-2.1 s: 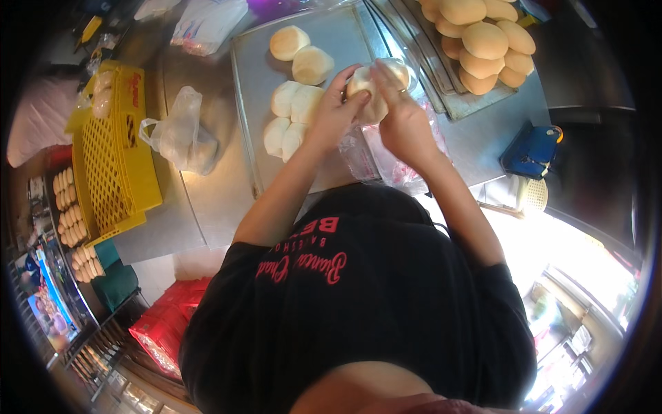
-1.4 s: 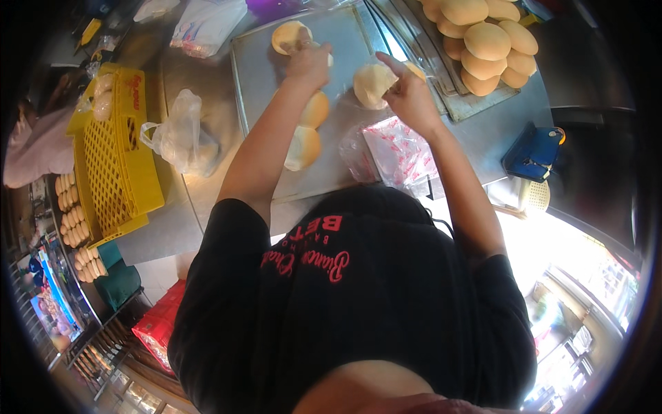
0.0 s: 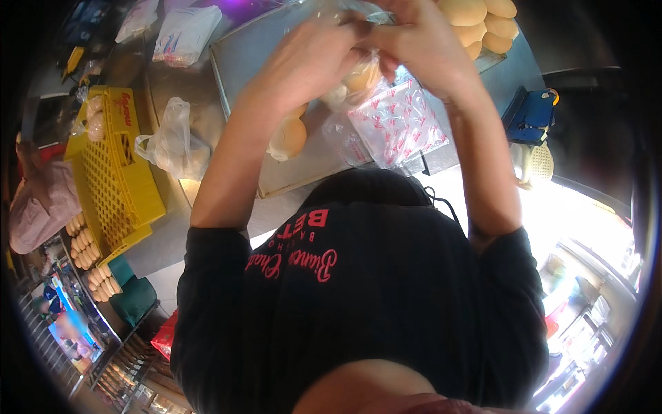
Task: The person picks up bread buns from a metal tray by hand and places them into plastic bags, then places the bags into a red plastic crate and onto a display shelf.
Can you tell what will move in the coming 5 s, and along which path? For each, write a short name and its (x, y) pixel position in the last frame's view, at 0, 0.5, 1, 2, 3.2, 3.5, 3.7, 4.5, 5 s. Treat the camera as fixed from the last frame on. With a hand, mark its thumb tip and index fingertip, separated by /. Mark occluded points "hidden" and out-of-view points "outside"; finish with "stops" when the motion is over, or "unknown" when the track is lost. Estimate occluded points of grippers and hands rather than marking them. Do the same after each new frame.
clear plastic bread bag: (350, 64) (325, 99) (341, 99) (389, 107) (384, 93) (378, 84) (359, 107) (360, 97) (348, 72)
pair of bread buns: (357, 81) (332, 113) (348, 112) (398, 120) (390, 105) (376, 92) (356, 110) (362, 105) (349, 90)
pair of bread buns: (346, 64) (328, 89) (341, 87) (399, 91) (392, 76) (392, 75) (385, 73) (359, 67) (341, 64)
left hand: (366, 60)/(367, 23) (303, 107)/(300, 71) (334, 111)/(317, 69) (377, 94)/(364, 73) (370, 98)/(363, 64) (369, 84)/(404, 52) (394, 94)/(421, 62) (364, 75)/(367, 58) (440, 81)/(453, 74)
right hand: (374, 33)/outside (373, 72)/(379, 63) (389, 85)/(386, 87) (443, 88)/(440, 90) (428, 79)/(419, 69) (405, 104)/(410, 52) (384, 84)/(379, 48) (373, 91)/(361, 52) (375, 56)/(373, 32)

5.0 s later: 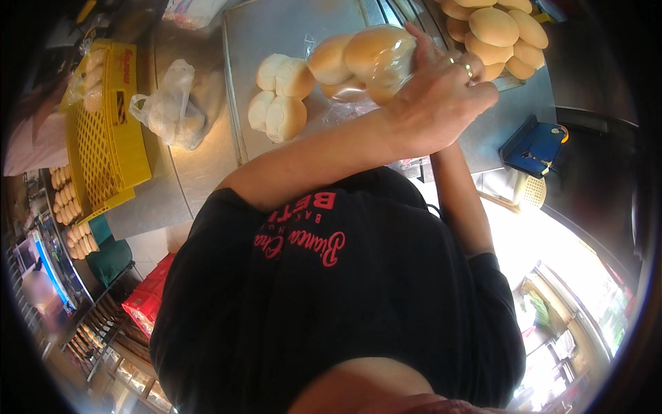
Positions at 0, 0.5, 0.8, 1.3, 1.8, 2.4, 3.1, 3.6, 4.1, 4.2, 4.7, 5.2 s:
clear plastic bread bag: (364, 64) (405, 78) (415, 81) (450, 95) (513, 130) (510, 137) (465, 103) (372, 15) stops
pair of bread buns: (362, 83) (406, 67) (417, 55) hidden hidden (506, 145) (459, 111) hidden hidden hidden (370, 25) (370, 25)
pair of bread buns: (361, 56) (409, 89) (434, 87) (503, 114) (540, 141) (528, 131) (484, 96) hidden hidden hidden (352, 7) (352, 7)
left hand: (458, 95)/(475, 91) (378, 122)/(407, 86) (390, 101)/(405, 74) (423, 113)/(414, 37) (492, 146)/(521, 113) (502, 111)/(493, 107) (449, 87)/(436, 64) (336, 104)/(338, 97) (386, 113)/(382, 104) (383, 111)/(381, 101) (383, 120)/(389, 106) (379, 124)/(377, 122)
right hand: (396, 54)/(399, 29) (439, 70)/(423, 67) (445, 64)/(426, 53) (481, 79)/(457, 64) (528, 119)/(527, 124) (545, 162)/(533, 156) (504, 175)/(499, 177) (376, 130)/(383, 120) (392, 120)/(398, 116) (390, 120)/(395, 115) (385, 114)/(391, 108) (391, 110)/(393, 103)

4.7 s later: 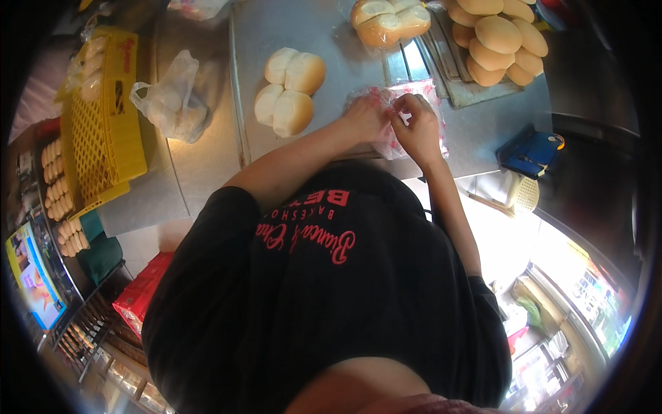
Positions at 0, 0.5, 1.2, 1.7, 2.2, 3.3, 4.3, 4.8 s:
clear plastic bread bag: (395, 114) (395, 117) (363, 56) (379, 48) (401, 57) (387, 56) (380, 114) (355, 155)
left hand: (386, 121)/(392, 107) (383, 124)/(381, 122) (341, 20)/(352, 38) (347, 34)/(353, 36) (384, 26)/(390, 3) (382, 12)/(363, 23) (381, 88)/(375, 77) (389, 141)/(388, 134)
right hand: (392, 113)/(397, 109) (397, 110)/(398, 104) (406, 45)/(406, 22) (428, 31)/(425, 42) (413, 31)/(407, 33) (409, 23)/(413, 47) (461, 73)/(444, 77) (384, 156)/(380, 152)

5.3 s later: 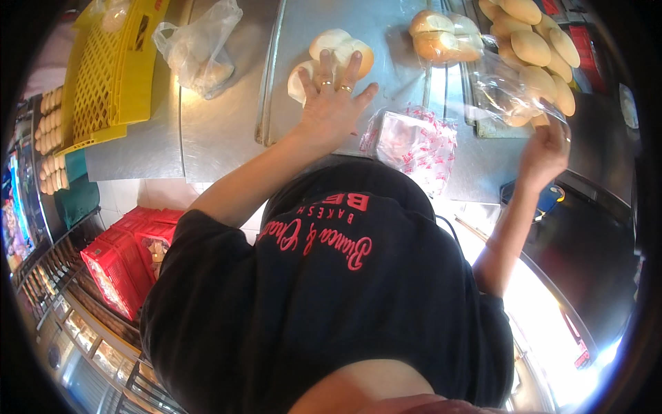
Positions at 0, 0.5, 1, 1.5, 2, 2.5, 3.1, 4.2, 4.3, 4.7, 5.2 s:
clear plastic bread bag: (502, 91) (459, 107) (443, 95) (431, 92) (448, 103) (465, 124) (421, 111) (455, 125) (464, 123) (461, 138) (438, 130)
pair of bread buns: (319, 64) (303, 54) (285, 30) (343, 43) (401, 39) (471, 92) (430, 105) (465, 126) (473, 123) (470, 141) (462, 132)
pair of bread buns: (346, 70) (322, 56) (301, 45) (359, 65) (364, 85) stops
left hand: (354, 117)/(375, 82) (302, 47)/(300, 8) (299, 48)/(283, 5) (324, 42)/(330, 3) (396, 65)/(406, 13) (454, 113)/(466, 50) (419, 108)/(414, 76) (419, 124)/(418, 117) (418, 128)/(417, 123) (427, 125)/(426, 122) (402, 114)/(411, 102)
right hand: (546, 127)/(545, 100) (507, 121)/(502, 103) (489, 114)/(482, 99) (470, 109)/(462, 86) (456, 103)/(452, 78) (464, 116)/(479, 78) (448, 122)/(455, 80) (403, 140)/(404, 87) (394, 141)/(394, 94) (418, 140)/(413, 118) (472, 134)/(475, 110)

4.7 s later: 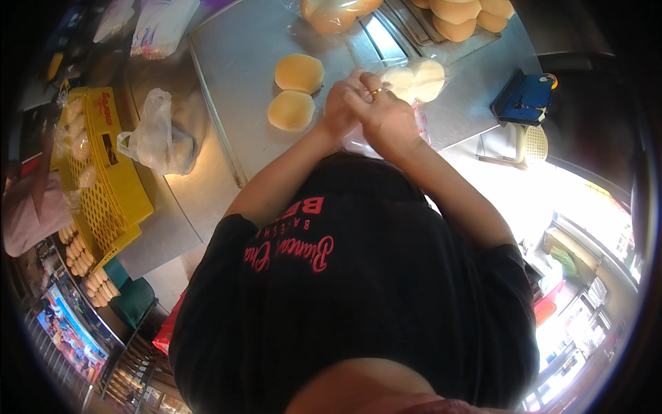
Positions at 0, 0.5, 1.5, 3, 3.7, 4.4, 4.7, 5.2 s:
clear plastic bread bag: (409, 83) (378, 91) (389, 77) (273, 67) (251, 92) (266, 96) (249, 103) (287, 80)
pair of bread buns: (413, 82) (395, 79) hidden (286, 59) (274, 92) (281, 101) (290, 94) (299, 88)
pair of bread buns: (295, 92) (295, 92) (373, 85) (266, 82) (245, 106) (264, 114) (248, 103) (277, 71)
left hand: (373, 91)/(373, 88) (337, 98)/(339, 82) (352, 119)/(374, 85) (238, 63)/(235, 60) (210, 83)/(198, 68) (272, 80)/(271, 71) (336, 46)/(334, 31) (311, 98)/(290, 65)
right hand: (364, 112)/(346, 96) (412, 72)/(400, 49) (425, 74)/(407, 45) (301, 29)/(280, 16) (305, 82)/(303, 72) (279, 111)/(249, 56) (280, 74)/(272, 52) (312, 40)/(299, 44)

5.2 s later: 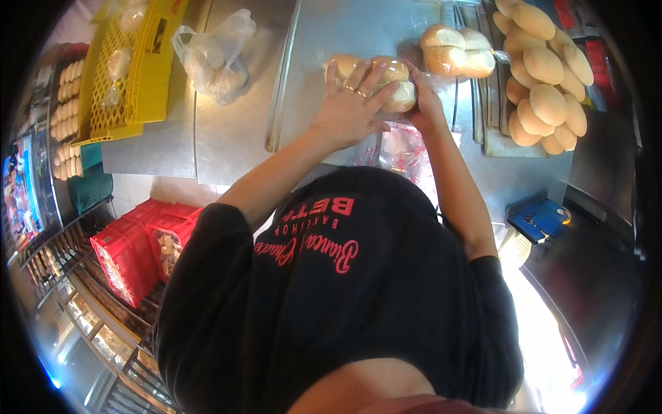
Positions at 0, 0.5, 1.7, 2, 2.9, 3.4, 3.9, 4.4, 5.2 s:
clear plastic bread bag: (372, 83) (373, 88) (523, 189) (528, 239) (506, 186) (499, 174) (379, 117) (250, 232) (227, 392)
pair of bread buns: (378, 96) (378, 103) hidden hidden (499, 191) (490, 188) (389, 123) (253, 225) hidden
pair of bread buns: (368, 69) (368, 67) (523, 189) (528, 239) (514, 182) (509, 162) (372, 117) (247, 236) hidden
left hand: (384, 114)/(389, 76) (352, 74)/(346, 48) (496, 205)/(530, 159) (523, 238)/(547, 263) (516, 178)/(512, 171) (496, 159)/(494, 141) (362, 178)/(314, 115) (269, 260)/(213, 226) (192, 375)/(189, 388)
right hand: (415, 65)/(398, 59) (431, 66)/(410, 52) (567, 207)/(557, 172) (557, 239)/(551, 225) (517, 226)/(506, 219) (543, 203)/(533, 169) (445, 56)/(403, 49) (213, 207)/(229, 202) (292, 122)/(290, 115)

